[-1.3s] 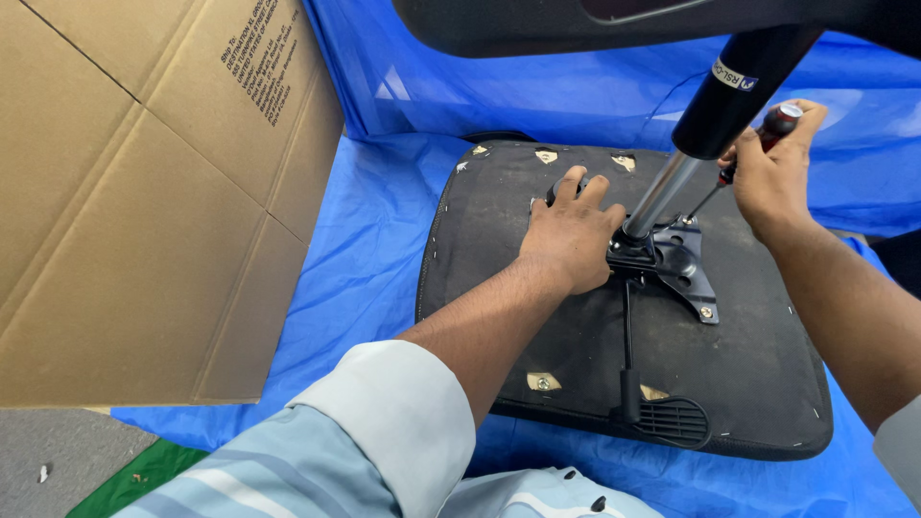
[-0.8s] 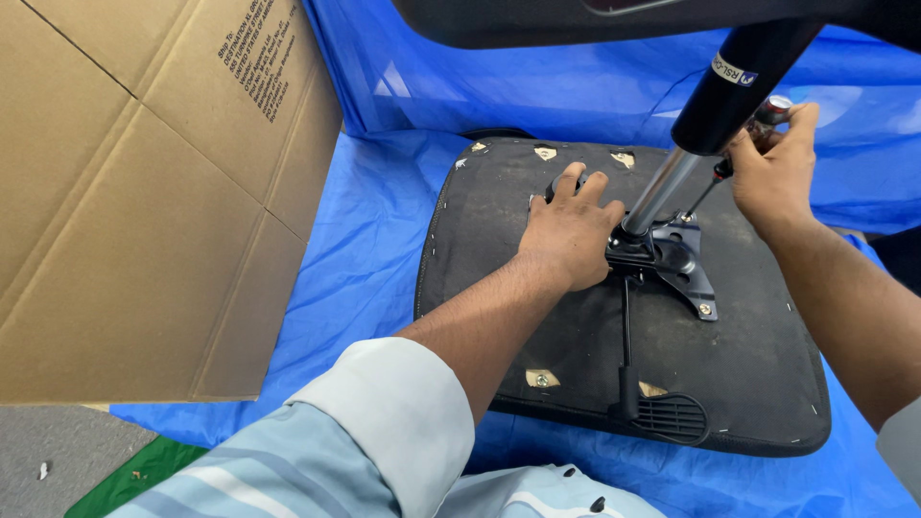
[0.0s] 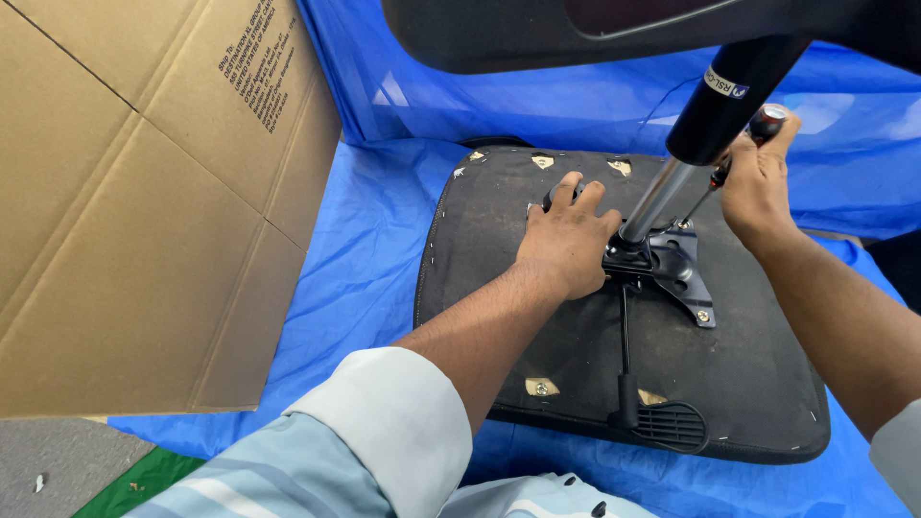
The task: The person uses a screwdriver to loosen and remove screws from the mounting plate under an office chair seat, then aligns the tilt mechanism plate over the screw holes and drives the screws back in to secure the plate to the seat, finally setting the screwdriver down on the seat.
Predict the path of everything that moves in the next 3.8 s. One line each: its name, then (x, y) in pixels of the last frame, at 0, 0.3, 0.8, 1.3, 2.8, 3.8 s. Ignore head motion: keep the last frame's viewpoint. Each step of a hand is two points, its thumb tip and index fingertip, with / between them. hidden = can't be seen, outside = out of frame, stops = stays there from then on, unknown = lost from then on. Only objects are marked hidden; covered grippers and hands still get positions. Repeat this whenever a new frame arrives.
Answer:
screwdriver with dark red and black handle: (724, 171) (715, 171) (718, 172) (704, 170) (729, 274) (709, 283)
left hand: (590, 269)/(606, 229) (587, 267)/(606, 229) (588, 266)/(608, 224) (592, 267)/(609, 222) (575, 256)/(598, 232) (597, 261)/(612, 202)
right hand: (738, 131)/(752, 123) (722, 133)/(737, 136) (734, 127)/(737, 118) (707, 139)/(715, 131) (737, 299)/(752, 275) (695, 318)/(731, 283)

